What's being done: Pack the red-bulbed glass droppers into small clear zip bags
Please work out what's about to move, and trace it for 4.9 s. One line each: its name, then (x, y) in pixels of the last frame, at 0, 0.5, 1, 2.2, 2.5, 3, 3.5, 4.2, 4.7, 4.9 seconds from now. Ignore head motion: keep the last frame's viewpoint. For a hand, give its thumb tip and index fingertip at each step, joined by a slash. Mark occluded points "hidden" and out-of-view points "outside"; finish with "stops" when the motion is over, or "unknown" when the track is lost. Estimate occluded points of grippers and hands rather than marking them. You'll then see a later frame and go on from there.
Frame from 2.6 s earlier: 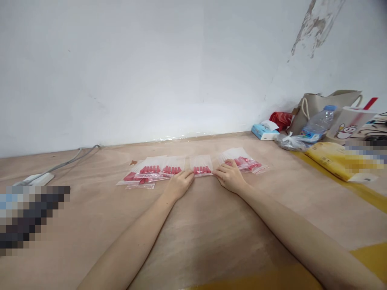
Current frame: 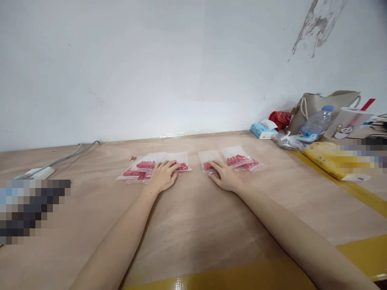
clear zip bag of red droppers: (210, 160) (208, 160) (205, 162) (204, 162) (204, 162) (204, 163) (197, 159) (180, 162) stops
clear zip bag of red droppers: (234, 156) (234, 156) (234, 156) (234, 156) (234, 156) (234, 156) (233, 156) (210, 162) stops
left hand: (177, 171)/(182, 166) (201, 172)/(203, 171) (197, 170)/(199, 170) (197, 171)/(197, 173) (196, 171)/(197, 173) (196, 171)/(196, 176) (189, 167)/(194, 163) (204, 176)/(205, 173) (202, 171)/(202, 172) (203, 172)/(202, 174)
right hand: (210, 174)/(207, 162) (220, 171)/(214, 169) (220, 170)/(214, 171) (201, 171)/(202, 173) (201, 171)/(201, 173) (221, 167)/(220, 171) (224, 167)/(227, 158) (219, 175)/(215, 162) (222, 170)/(219, 167) (222, 168)/(222, 166)

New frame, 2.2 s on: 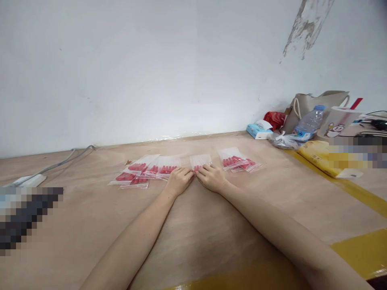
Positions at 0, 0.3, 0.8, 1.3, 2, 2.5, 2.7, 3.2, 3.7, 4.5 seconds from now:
clear zip bag of red droppers: (201, 164) (200, 164) (201, 165) (194, 161) (177, 165) stops
clear zip bag of red droppers: (230, 158) (230, 158) (230, 158) (229, 157) (206, 164) stops
left hand: (194, 173)/(194, 176) (193, 173)/(194, 176) (193, 174)/(193, 178) (186, 170)/(191, 165) (201, 178)/(201, 175) (199, 173)/(199, 175) (200, 175)/(199, 177) (200, 174)/(200, 175) (199, 174)/(200, 175) (201, 175)/(203, 176)
right hand: (198, 173)/(199, 175) (198, 173)/(198, 175) (218, 169)/(217, 172) (220, 169)/(224, 159) (216, 177)/(211, 164) (219, 172)/(216, 169) (218, 170)/(219, 168) (216, 175)/(210, 175) (213, 167)/(211, 167) (214, 168)/(211, 168)

